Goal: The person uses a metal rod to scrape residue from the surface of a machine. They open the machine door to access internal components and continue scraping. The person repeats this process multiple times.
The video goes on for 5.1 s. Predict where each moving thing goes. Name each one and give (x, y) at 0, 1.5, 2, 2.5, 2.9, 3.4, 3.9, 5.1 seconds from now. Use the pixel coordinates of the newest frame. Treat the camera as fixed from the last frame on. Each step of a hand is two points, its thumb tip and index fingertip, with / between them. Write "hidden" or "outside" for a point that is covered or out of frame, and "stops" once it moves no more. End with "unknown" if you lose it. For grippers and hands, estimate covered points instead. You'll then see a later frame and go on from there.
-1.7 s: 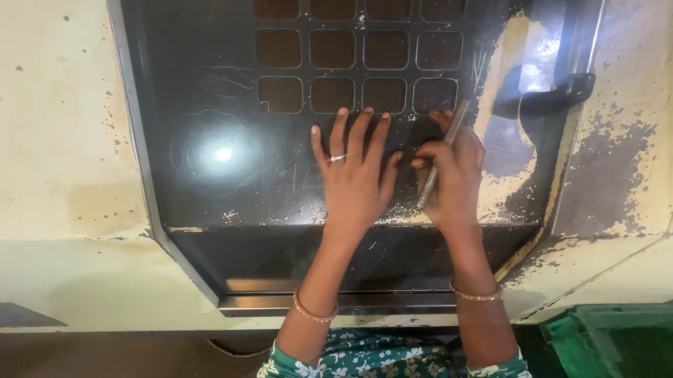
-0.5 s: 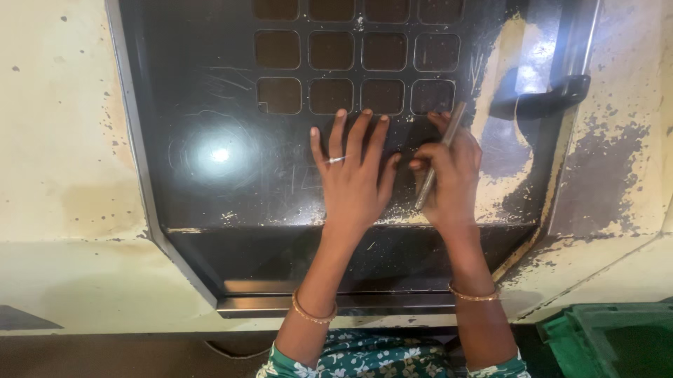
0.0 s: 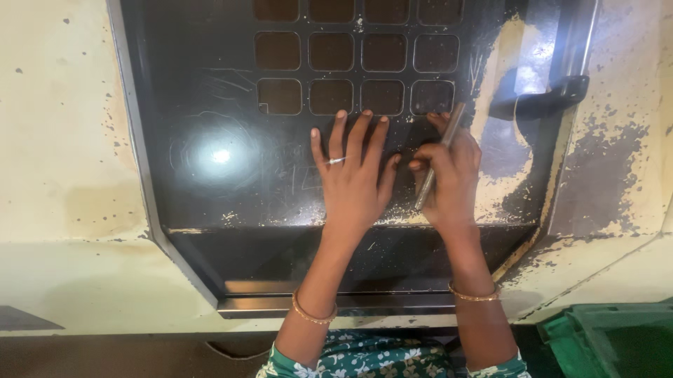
metal rod: (440, 156) (439, 156) (463, 180) (531, 172) (536, 186) (537, 186) (550, 170) (349, 172)
dark sliding machine door with grid window and steel handle: (351, 148) (351, 148) (351, 148) (351, 148) (351, 148) (346, 151) (318, 147) (221, 125)
left hand: (393, 159)/(383, 120) (392, 159)/(381, 121) (390, 159)/(378, 122) (474, 137)/(457, 97) (570, 73)/(539, 36) (580, 58)/(571, 54) (540, 55)/(528, 42) (203, 68)/(200, 51)
right hand: (414, 159)/(421, 153) (411, 160)/(417, 154) (439, 175)/(440, 176) (511, 167)/(513, 161) (512, 179)/(514, 177) (514, 184)/(516, 179) (529, 166)/(536, 163) (341, 168)/(337, 170)

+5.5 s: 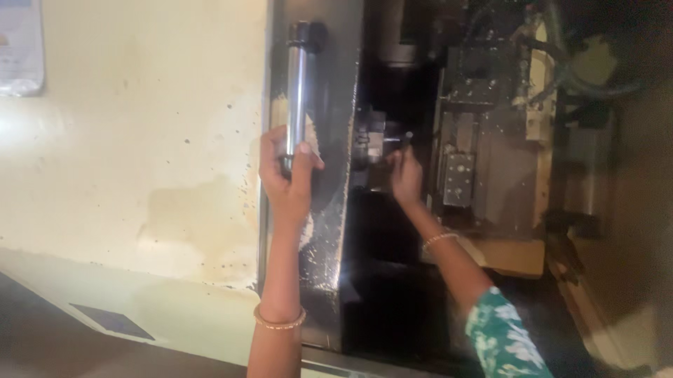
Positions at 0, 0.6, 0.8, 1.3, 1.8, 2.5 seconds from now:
metal rod: (403, 153) (416, 163) (414, 157) (415, 150) (409, 148) (410, 144)
right hand: (395, 150)/(395, 153) (405, 165)/(417, 142) (398, 151)/(398, 138) (414, 135)/(409, 138) (419, 131)/(415, 131) (421, 134)/(424, 133)

